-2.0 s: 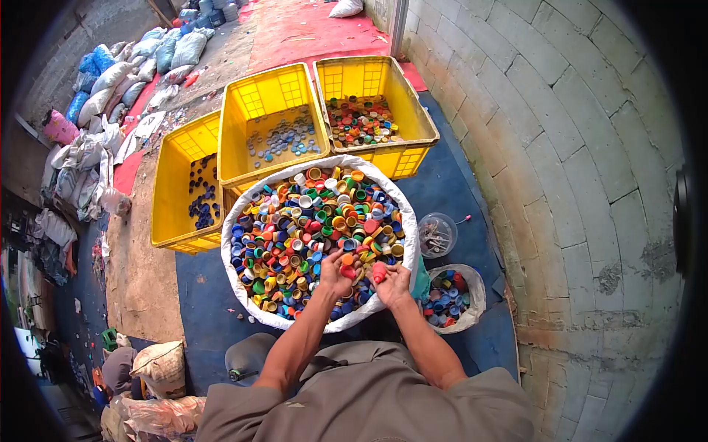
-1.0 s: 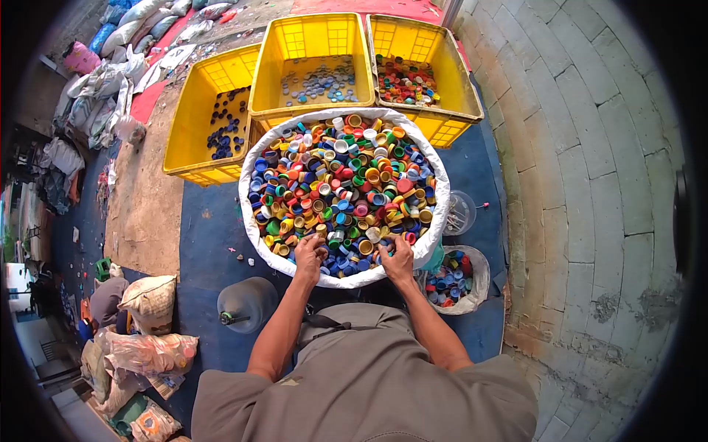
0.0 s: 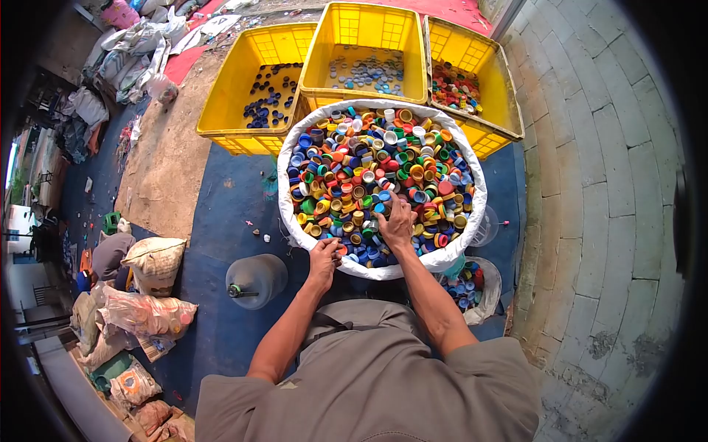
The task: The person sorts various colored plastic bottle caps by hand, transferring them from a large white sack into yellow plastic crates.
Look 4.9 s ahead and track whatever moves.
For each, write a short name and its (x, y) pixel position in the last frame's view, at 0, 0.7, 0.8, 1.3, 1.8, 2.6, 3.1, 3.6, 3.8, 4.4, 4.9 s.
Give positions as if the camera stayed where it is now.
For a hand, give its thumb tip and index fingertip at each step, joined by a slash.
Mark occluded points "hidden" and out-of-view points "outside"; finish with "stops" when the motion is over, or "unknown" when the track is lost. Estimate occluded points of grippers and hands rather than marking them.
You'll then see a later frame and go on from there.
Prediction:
handful of light blue bottle caps: (384, 197) (425, 253) (427, 255) (425, 256) hidden hidden hidden hidden hidden (406, 234) hidden
handful of pale blue bottle caps: hidden hidden hidden (379, 194) (327, 245) hidden hidden hidden hidden (356, 216) hidden
left hand: (336, 240)/(337, 241) (389, 205)/(377, 188) (388, 204)/(379, 186) (378, 194)/(377, 187) (325, 225)/(330, 226) (350, 226)/(348, 228) (366, 206)/(372, 192) (368, 205)/(377, 187) (378, 204)/(376, 184) (348, 203)/(364, 200) (337, 76)/(365, 96)
right hand: (378, 216)/(391, 193) (432, 248)/(425, 239) (434, 252)/(427, 244) (434, 239)/(426, 243) (386, 206)/(382, 190) (385, 203)/(382, 182) (412, 238)/(413, 229) (414, 240)/(411, 244) (419, 238)/(414, 240) (412, 242)/(404, 221) (420, 125)/(414, 116)

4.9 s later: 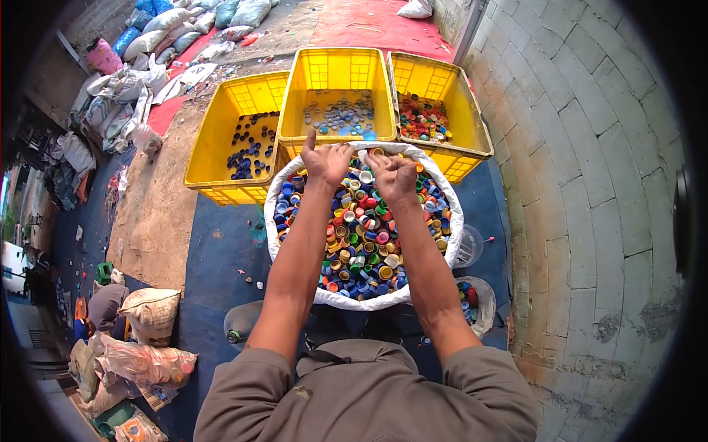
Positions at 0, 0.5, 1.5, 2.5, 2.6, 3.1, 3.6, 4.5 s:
handful of gold bottle caps: hidden hidden hidden hidden hidden (350, 266) (354, 284) hidden
left hand: (311, 128)/(337, 142) (299, 240)/(298, 239) (310, 259)/(300, 243) (284, 271)/(289, 270) (293, 273)/(294, 273) (304, 275)/(299, 266) (307, 275)/(300, 260) (288, 266)/(303, 266)
right hand: (388, 163)/(382, 155) (388, 262)/(391, 249) (338, 291)/(343, 282) (334, 270)/(333, 255) (334, 271)/(336, 255) (349, 268)/(355, 257) (359, 273)/(350, 269) (350, 259)/(344, 237)

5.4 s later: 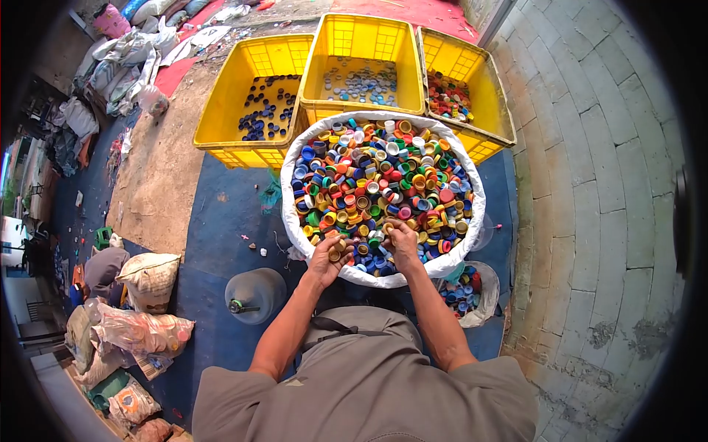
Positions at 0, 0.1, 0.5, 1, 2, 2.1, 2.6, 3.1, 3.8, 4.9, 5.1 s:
handful of gold bottle caps: (335, 253) (342, 251) (384, 244) (422, 240) hidden hidden hidden hidden hidden hidden hidden
handful of gold bottle caps: (388, 230) (397, 244) (425, 252) (450, 252) hidden hidden hidden hidden hidden hidden hidden
left hand: (337, 234)/(344, 236) (344, 239)/(352, 233) (383, 248)/(388, 228) (422, 233)/(427, 224) (373, 220)/(376, 233) (371, 226)/(376, 236) (378, 245)/(381, 247) (386, 250)/(387, 252) (424, 232)/(432, 212) (388, 238)/(389, 241) (389, 240)/(389, 243)
right hand: (389, 229)/(386, 221) (399, 236)/(393, 226) (430, 249)/(425, 239) (459, 254)/(451, 241) (449, 258)/(448, 250) (446, 257)/(445, 250) (440, 235)/(455, 222) (435, 229)/(456, 215) (473, 269)/(472, 257) (430, 234)/(447, 222) (435, 233)/(453, 221)

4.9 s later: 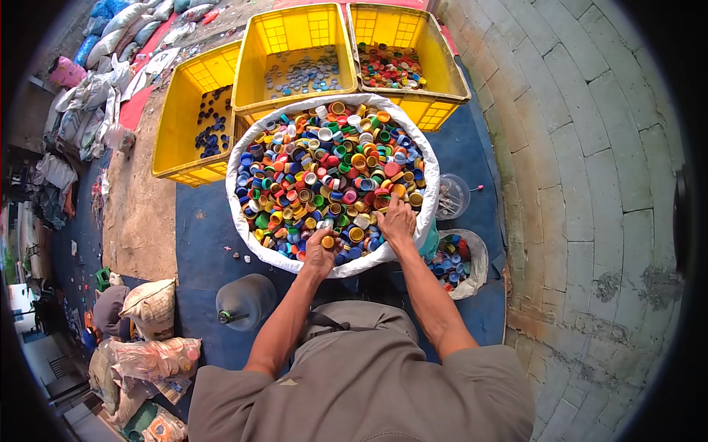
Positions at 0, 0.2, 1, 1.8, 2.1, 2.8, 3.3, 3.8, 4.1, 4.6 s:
large yellow bottle caps: hidden hidden (405, 235) (399, 243) (391, 240) (365, 242) (379, 231) (413, 62) hidden hidden
handful of orange-gold bottle caps: (327, 242) (328, 244) hidden (353, 204) (340, 210) (327, 240) (341, 226) hidden hidden hidden
left hand: (328, 228)/(332, 229) (329, 229)/(332, 232) (357, 212)/(351, 204) (361, 203)/(352, 194) (335, 198)/(349, 196) (325, 236)/(332, 228) (339, 216)/(346, 214) (345, 101)/(351, 112) (306, 202)/(313, 202) (316, 238)/(316, 237)
right hand: (378, 213)/(393, 198) (381, 212)/(400, 195) (421, 234)/(402, 215) (411, 241)/(395, 224) (403, 237)/(387, 220) (371, 231)/(360, 222) (386, 226)/(373, 218) (442, 129)/(430, 120) (404, 225)/(405, 212) (375, 216)/(377, 201)

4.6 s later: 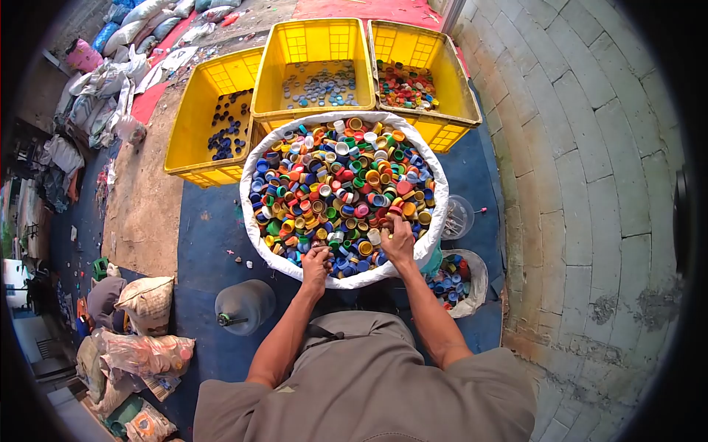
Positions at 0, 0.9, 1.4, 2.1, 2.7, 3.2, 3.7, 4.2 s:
handful of grey-blue bottle caps: hidden hidden (418, 263) (408, 259) hidden hidden (342, 202) (354, 262)
handful of grey-blue bottle caps: hidden hidden hidden (355, 220) (303, 273) (281, 282) hidden hidden
left hand: (327, 249)/(327, 248) (348, 238)/(340, 232) (387, 207)/(381, 187) (353, 212)/(357, 208) (300, 253)/(305, 257) (277, 264)/(283, 265) (285, 238)/(284, 240) (295, 188)/(288, 186)
right hand: (386, 232)/(389, 217) (399, 211)/(402, 204) (428, 255)/(419, 244) (414, 250)/(409, 248) (334, 208)/(343, 191) (324, 203)/(337, 177) (327, 203)/(344, 187) (357, 247)/(345, 241)

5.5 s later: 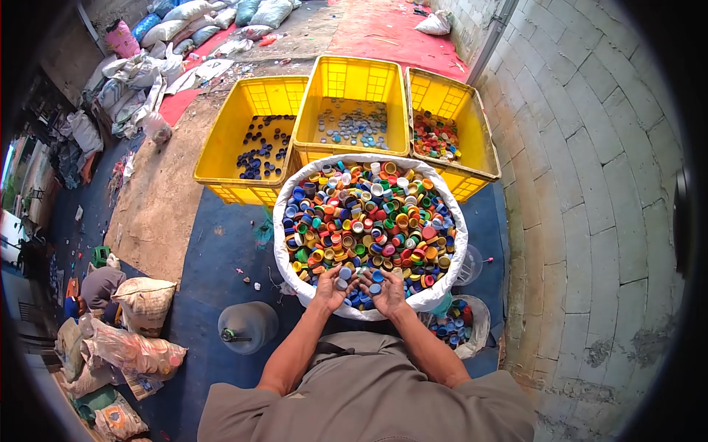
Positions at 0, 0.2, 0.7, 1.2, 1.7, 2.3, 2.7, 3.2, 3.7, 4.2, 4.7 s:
handful of grey-blue bottle caps: (376, 284) (380, 268) hidden hidden hidden hidden hidden hidden hidden hidden hidden
handful of grey-blue bottle caps: (343, 280) (348, 257) hidden hidden hidden hidden hidden hidden hidden hidden hidden
dark blue bottle cap: hidden hidden hidden hidden hidden hidden hidden (396, 292) (374, 286) hidden hidden
dark blue bottle cap: hidden hidden hidden hidden hidden hidden hidden hidden (327, 285) (312, 290) hidden
left hand: (337, 265)/(351, 267) (342, 243)/(354, 245) (317, 182)/(331, 183) (320, 273)/(318, 273) (325, 283)/(326, 288) (327, 284)/(327, 286) (332, 286)/(328, 285) (341, 292)/(334, 279) (340, 284)/(335, 278) (311, 276)/(315, 277) (357, 279)/(349, 275)
right hand: (382, 270)/(372, 269) (387, 257)/(377, 254) (417, 201)/(412, 192) (389, 287)/(385, 281) (359, 264)/(365, 247) (356, 269)/(364, 252) (358, 265)/(368, 249) (405, 287)/(397, 272) (364, 293)/(367, 283) (352, 289)/(345, 269) (357, 286)/(359, 255)

